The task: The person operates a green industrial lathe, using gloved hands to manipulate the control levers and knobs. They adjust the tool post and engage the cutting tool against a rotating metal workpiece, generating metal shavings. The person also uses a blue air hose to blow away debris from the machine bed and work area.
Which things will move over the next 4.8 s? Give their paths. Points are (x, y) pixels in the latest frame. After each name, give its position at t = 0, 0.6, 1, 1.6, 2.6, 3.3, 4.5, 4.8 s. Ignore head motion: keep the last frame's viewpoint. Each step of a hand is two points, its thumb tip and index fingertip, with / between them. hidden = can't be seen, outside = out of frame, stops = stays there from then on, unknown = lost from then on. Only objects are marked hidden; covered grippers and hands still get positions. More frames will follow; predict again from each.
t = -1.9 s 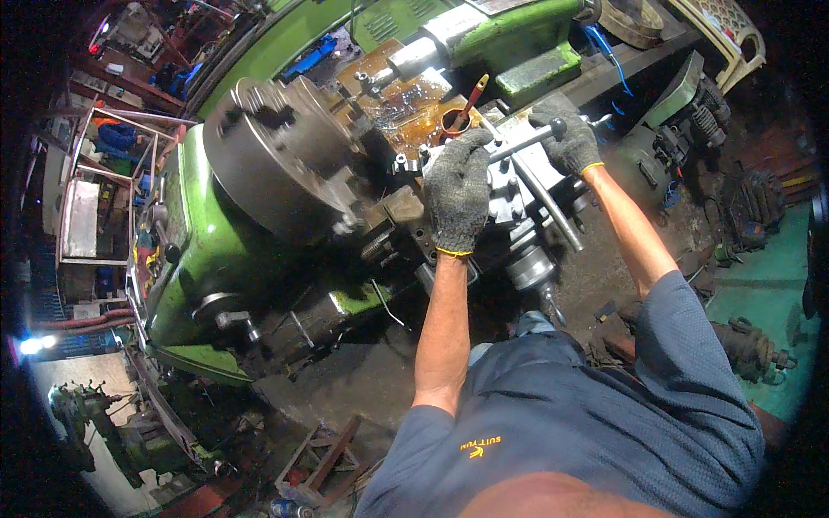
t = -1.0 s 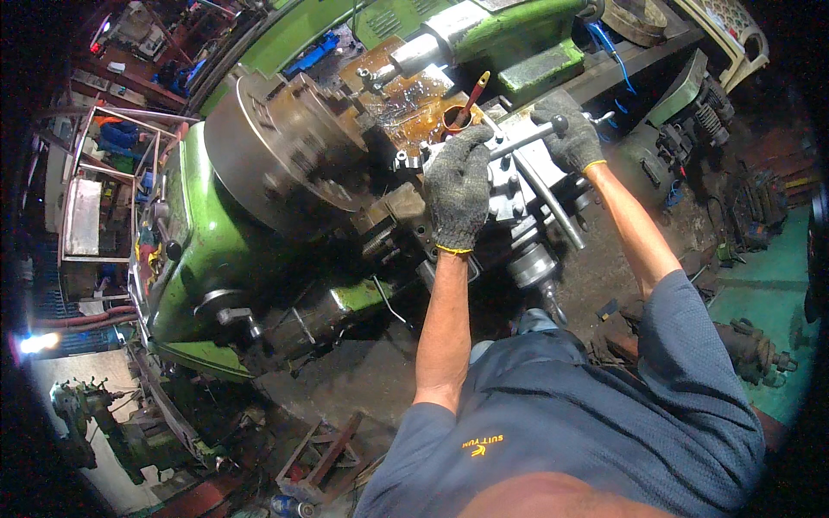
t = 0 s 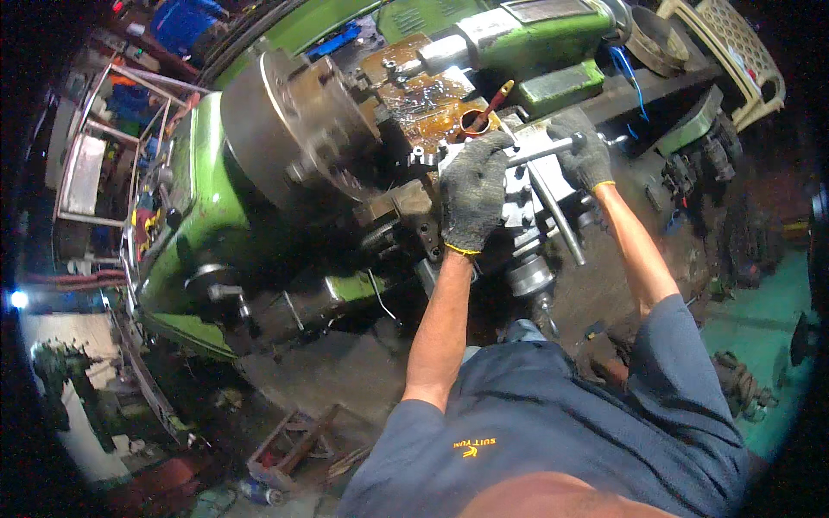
metal tailstock handwheel: (618, 21) (618, 21) (618, 21) (618, 21) (600, 10) (607, 13) stops
left hand: (500, 156)/(505, 141) (505, 155)/(509, 140) (499, 153)/(501, 139) (470, 158)/(474, 147) (567, 151)/(545, 160) (578, 159)/(571, 154) (590, 179)/(588, 171) (589, 183)/(587, 174)
right hand: (562, 143)/(557, 127) (562, 142)/(554, 130) (562, 144)/(555, 129) (555, 158)/(549, 138) (601, 1)/outside (619, 8)/outside stops

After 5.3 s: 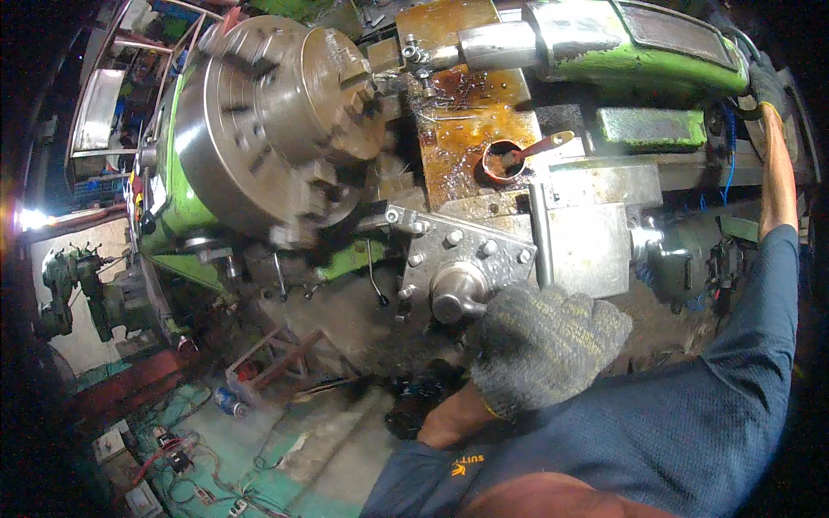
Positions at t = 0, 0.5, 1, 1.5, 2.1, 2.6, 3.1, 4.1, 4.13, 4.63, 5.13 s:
blue air blow gun: (731, 127) (731, 127) (731, 127) (731, 127) (716, 118) (778, 231) (689, 153) (565, 91) (558, 89) (466, 90) (472, 95)
metal tailstock handwheel: (741, 62) (741, 68) (756, 76) (765, 84) stops
left hand: (593, 337)/(591, 328) (592, 336)/(594, 327) (590, 335)/(593, 325) (566, 290)/(554, 283) (549, 275)/(531, 264) (528, 249)/(505, 254) (549, 237)/(526, 250) (538, 232)/(517, 236) (529, 230)/(508, 230) (546, 252)/(530, 264) (562, 249)/(537, 258)
right hand: (749, 57)/(754, 48) (750, 61)/(754, 56) (757, 62)/(762, 58) (733, 111)/(731, 101) (691, 111)/(691, 104) (721, 191)/(728, 165) (594, 118)/(579, 87) (512, 86)/(500, 64) (507, 88)/(494, 66) (466, 96)/(435, 74) (462, 99)/(465, 87)

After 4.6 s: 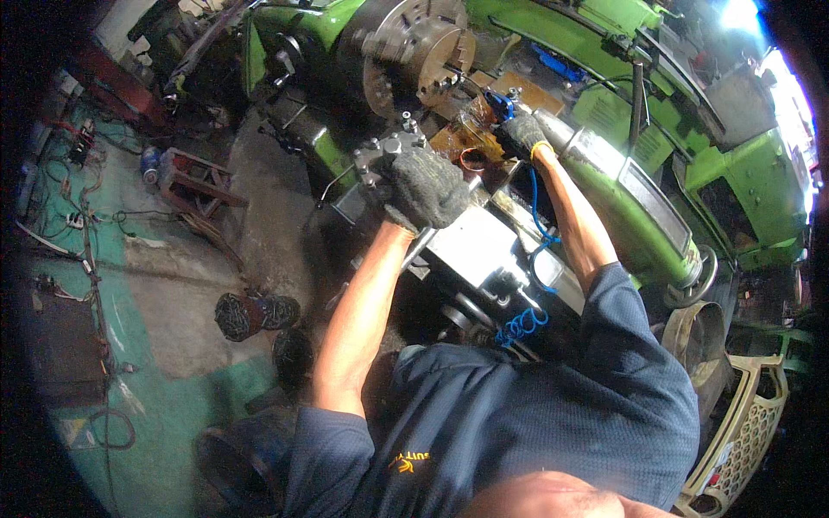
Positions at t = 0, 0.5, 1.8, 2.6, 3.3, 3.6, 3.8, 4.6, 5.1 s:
blue air blow gun: (499, 104) (499, 109) (526, 167) (534, 185) (520, 132) (544, 140) (517, 130) (519, 149) (541, 206)
left hand: (462, 187)/(449, 185) (471, 186)/(455, 182) (460, 187)/(446, 186) (463, 188)/(450, 191) (450, 200)/(443, 193) (458, 196)/(445, 191) (451, 198)/(439, 196) (455, 204)/(444, 199) (466, 195)/(455, 193)
right hand: (500, 128)/(498, 107) (496, 130)/(504, 129) (523, 185)/(528, 180) (524, 215)/(535, 206) (504, 165)/(509, 164) (516, 165)/(522, 164) (503, 162)/(511, 161) (521, 170)/(527, 171) (529, 229)/(542, 218)

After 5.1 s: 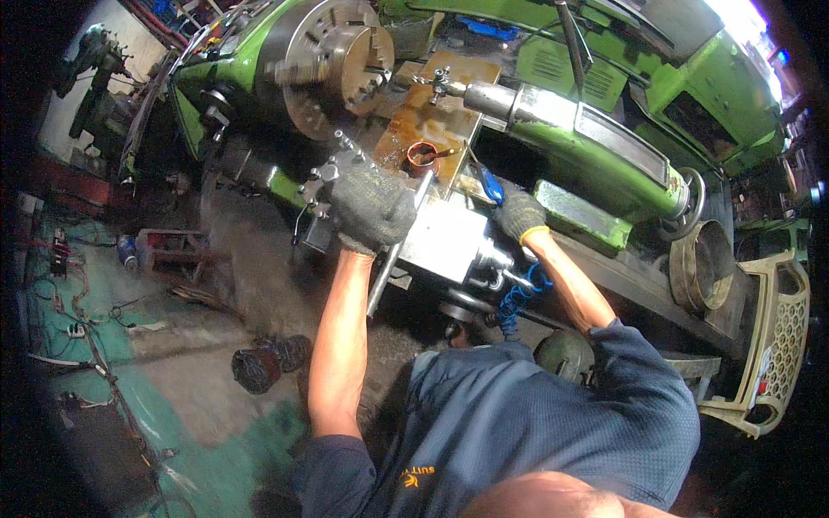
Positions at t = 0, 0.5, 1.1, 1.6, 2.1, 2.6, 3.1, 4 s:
blue air blow gun: (491, 186) (486, 119) (481, 134) (475, 151) (486, 165) (460, 146) (488, 170) (518, 219)
left hand: (412, 200)/(400, 202) (421, 195)/(407, 200) (403, 214)/(394, 193) (413, 199)/(398, 207) (406, 200)/(392, 201) (398, 204)/(390, 195) (395, 183)/(377, 184) (435, 166)/(422, 146)
right hand: (495, 206)/(505, 190) (490, 139)/(495, 139) (462, 139)/(468, 138) (484, 166)/(485, 161) (493, 187)/(495, 178) (471, 164)/(472, 159) (489, 196)/(496, 185) (528, 240)/(525, 223)

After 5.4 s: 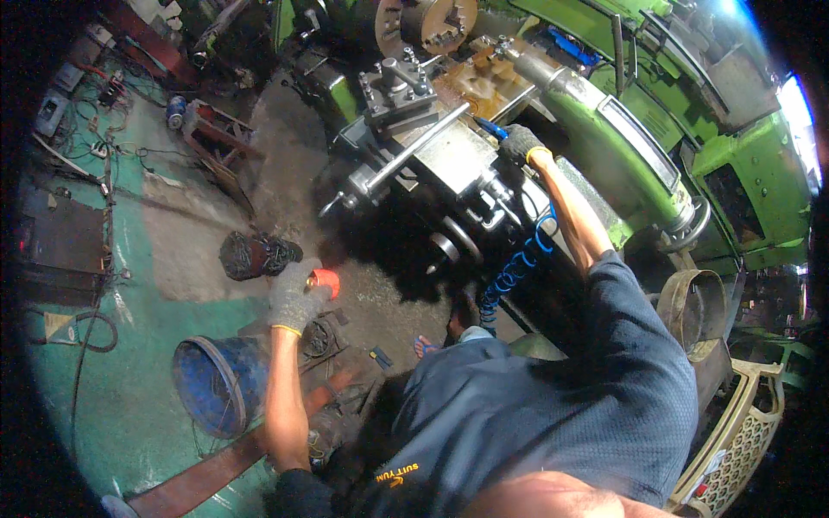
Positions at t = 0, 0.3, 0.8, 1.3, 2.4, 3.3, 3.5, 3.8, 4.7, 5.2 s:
blue air blow gun: (492, 129) (491, 124) (490, 119) (503, 125) (541, 156) (474, 163) (387, 159) (306, 190) (226, 95) (345, 122)
small red oil cup with brush: (324, 284) (334, 291) (350, 297) (362, 309) (455, 172) (442, 144) stops
left hand: (328, 289)/(318, 263) (338, 299)/(328, 276) (354, 304)/(346, 280) (364, 314)/(357, 294) (445, 173)/(443, 157) (461, 253)/(462, 211) (423, 248)/(423, 232) (364, 235)/(369, 227) (242, 111)/(244, 107) (335, 143)/(336, 135)
right hand: (505, 146)/(503, 140) (500, 141)/(499, 137) (496, 135)/(497, 131) (503, 141)/(506, 137) (516, 167)/(532, 176) (456, 189)/(477, 174) (387, 201)/(406, 187) (331, 224)/(343, 197) (418, 136)/(438, 110) (426, 88)/(454, 99)

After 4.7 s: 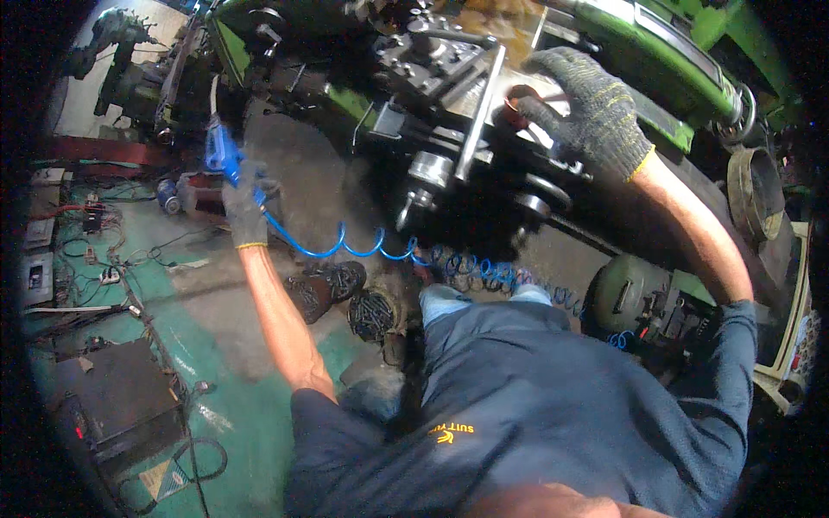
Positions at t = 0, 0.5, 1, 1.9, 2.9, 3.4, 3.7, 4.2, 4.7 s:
blue air blow gun: (223, 152) (363, 123) (400, 92) (427, 80) (425, 63) (418, 63) (421, 64) (424, 61) (403, 82)
left hand: (253, 160)/(251, 156) (365, 149)/(359, 141) (390, 111)/(390, 105) (416, 91)/(418, 91) (413, 69)/(414, 68) (417, 70)/(411, 73) (418, 73)/(413, 72) (418, 73)/(414, 71) (399, 100)/(398, 87)
right hand: (526, 103)/(533, 67) (474, 49)/(507, 52) (471, 54)/(509, 62) (476, 58)/(514, 65) (470, 53)/(506, 55) (468, 51)/(505, 63) stops

